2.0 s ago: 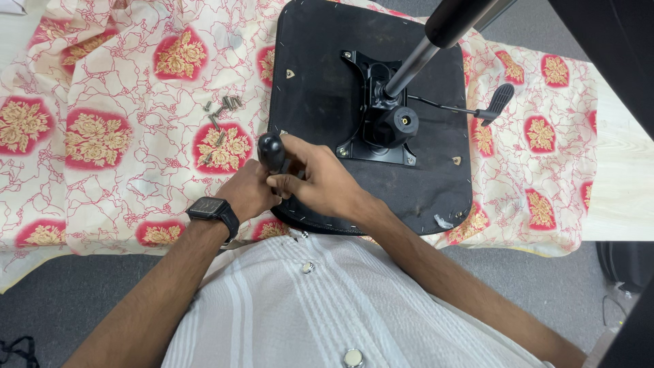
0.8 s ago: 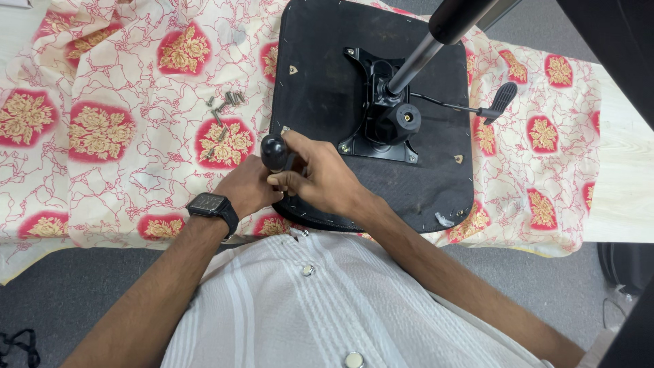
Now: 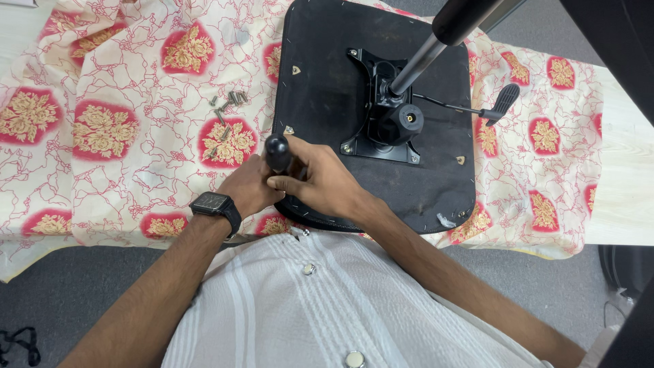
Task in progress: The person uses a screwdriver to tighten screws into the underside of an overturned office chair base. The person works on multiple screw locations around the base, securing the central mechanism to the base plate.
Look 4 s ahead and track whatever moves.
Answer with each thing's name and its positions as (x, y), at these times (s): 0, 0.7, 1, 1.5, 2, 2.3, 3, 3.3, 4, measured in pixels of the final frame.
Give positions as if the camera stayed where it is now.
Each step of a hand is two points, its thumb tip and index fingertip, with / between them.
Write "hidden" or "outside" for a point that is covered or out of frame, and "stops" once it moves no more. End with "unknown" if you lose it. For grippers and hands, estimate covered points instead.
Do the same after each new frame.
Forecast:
black-handled screwdriver: (278, 156) (276, 161) (283, 154) (287, 153) (289, 155) (279, 161) (292, 159) (283, 165) (298, 157)
left hand: (282, 190)/(283, 173) (286, 191)/(286, 180) (284, 191)/(283, 178) (286, 192)/(278, 180) stops
right hand: (270, 185)/(271, 164) (269, 186)/(270, 167) (272, 181)/(274, 165) (275, 181)/(274, 165) (274, 181)/(276, 166) (268, 188)/(277, 167) (273, 185)/(278, 164) (268, 193)/(278, 168) (274, 184)/(287, 167)

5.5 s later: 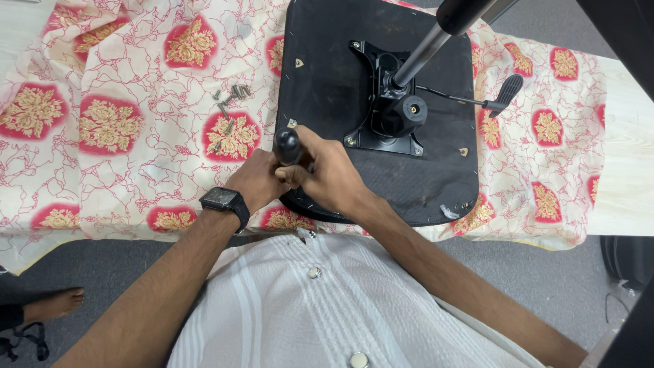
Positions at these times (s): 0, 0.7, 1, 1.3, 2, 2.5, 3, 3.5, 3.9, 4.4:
black-handled screwdriver: (287, 149) (291, 152) (301, 156) (295, 168) (281, 158) (285, 150) (290, 157) (282, 159) (288, 160) (293, 158)
left hand: (291, 180)/(287, 174) (292, 187)/(291, 176) (294, 190)/(291, 179) (295, 188)/(290, 179) (287, 191)/(292, 181) (285, 198)/(279, 194) (284, 197)/(284, 189) (284, 193)/(287, 177) (281, 198)/(278, 190) (277, 194)/(275, 195)
right hand: (277, 174)/(286, 154) (278, 175)/(298, 153) (286, 180)/(291, 151) (301, 191)/(297, 157) (281, 181)/(276, 149) (283, 175)/(289, 142) (284, 176)/(284, 149) (286, 182)/(270, 150) (280, 183)/(277, 149) (277, 176)/(283, 144)

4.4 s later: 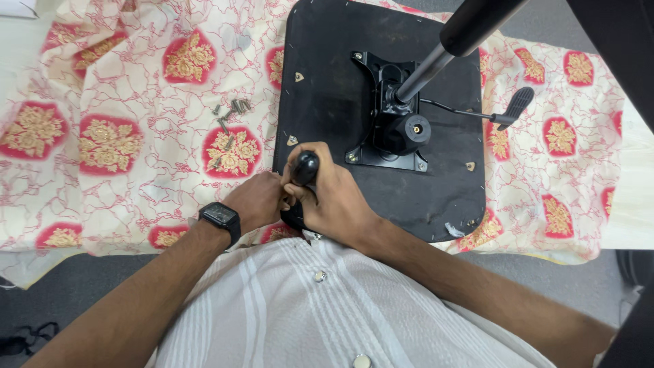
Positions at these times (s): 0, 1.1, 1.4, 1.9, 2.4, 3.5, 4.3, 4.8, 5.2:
black-handled screwdriver: (305, 170) (266, 191) hidden hidden hidden hidden hidden hidden hidden
left hand: (286, 204)/(284, 205) (275, 208)/(267, 205) (268, 201)/(270, 202) (263, 206)/(262, 208) (260, 207)/(260, 207) (264, 214)/(262, 211) (253, 210)/(252, 212) (271, 213)/(272, 208) (281, 226)/(273, 219)
right hand: (289, 187)/(296, 157) (235, 140)/(271, 178) (252, 212)/(245, 184) (265, 205)/(268, 202) (265, 206)/(261, 201) (274, 227)/(271, 216) (271, 209)/(279, 208) (269, 208)/(273, 204) (259, 211)/(263, 208)

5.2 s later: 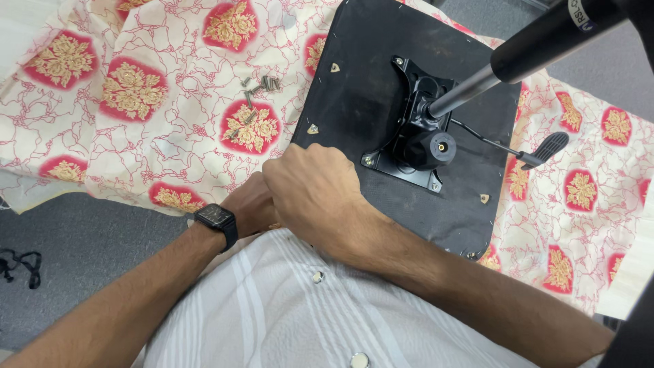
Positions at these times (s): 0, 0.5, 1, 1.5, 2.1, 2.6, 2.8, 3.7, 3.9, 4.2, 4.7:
black-handled screwdriver: hidden hidden (331, 159) (353, 97) (357, 92) (360, 86) (365, 87) (437, 29) (443, 14) (450, 11) (427, 35)
small silver screw: hidden hidden hidden hidden hidden hidden hidden (289, 61) (320, 59) (333, 65) (344, 62)
left hand: (299, 212)/(291, 203) (296, 204)/(289, 199) (324, 173)/(312, 173) (302, 114)/(306, 111) (279, 90)/(278, 79) (279, 75)/(269, 63) (278, 76)/(268, 62) (289, 66)/(281, 59) (320, 59)/(313, 52) (334, 56)/(329, 46) (344, 50)/(348, 42)
right hand: (288, 193)/(292, 191) (301, 194)/(304, 184) (339, 151)/(345, 146) (362, 94)/(375, 86) (366, 72)/(379, 74) (368, 70)/(382, 75) (378, 69)/(392, 75) outside/(486, 2) outside outside (434, 16)/(458, 23)

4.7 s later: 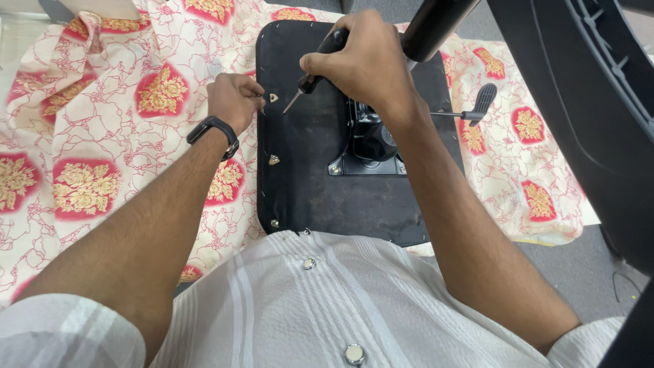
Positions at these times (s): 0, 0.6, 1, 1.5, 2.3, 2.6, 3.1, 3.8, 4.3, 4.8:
black-handled screwdriver: (311, 79) (306, 58) (302, 56) (302, 54) (298, 41) (296, 46) (291, 45) (293, 35) stops
small silver screw: (263, 110) (267, 95) (268, 89) stops
left hand: (259, 100)/(260, 92) (261, 91)/(263, 81) (262, 88)/(265, 78) (265, 92)/(269, 81) (268, 93)/(266, 84) (268, 94)/(266, 85) (272, 94)/(268, 87) (270, 93)/(267, 87) (268, 91)/(266, 84) (273, 97)/(266, 87)
right hand: (309, 63)/(334, 61) (302, 56)/(318, 41) (293, 52)/(309, 35) (293, 53)/(309, 37) (287, 45)/(301, 38) (285, 52)/(297, 46) (278, 56)/(289, 41) (282, 40)/(299, 26) (279, 42)/(298, 29) (283, 35)/(299, 15)

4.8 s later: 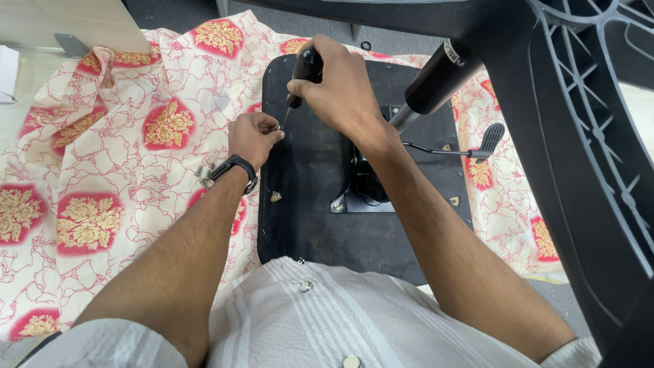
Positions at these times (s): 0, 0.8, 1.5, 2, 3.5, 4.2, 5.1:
black-handled screwdriver: (301, 82) (291, 81) (274, 78) (265, 75) (292, 81) (309, 92) (307, 94)
left hand: (281, 134)/(275, 124) (279, 132)/(274, 123) (279, 129)/(274, 122) (277, 129)/(275, 122) (280, 132)/(277, 126) (280, 129)/(275, 127) (268, 121)/(269, 106)
right hand: (294, 86)/(309, 68) (282, 82)/(292, 51) (263, 82)/(281, 58) (259, 79)/(275, 53) (297, 63)/(294, 55) (321, 67)/(315, 63) (315, 75)/(313, 69)

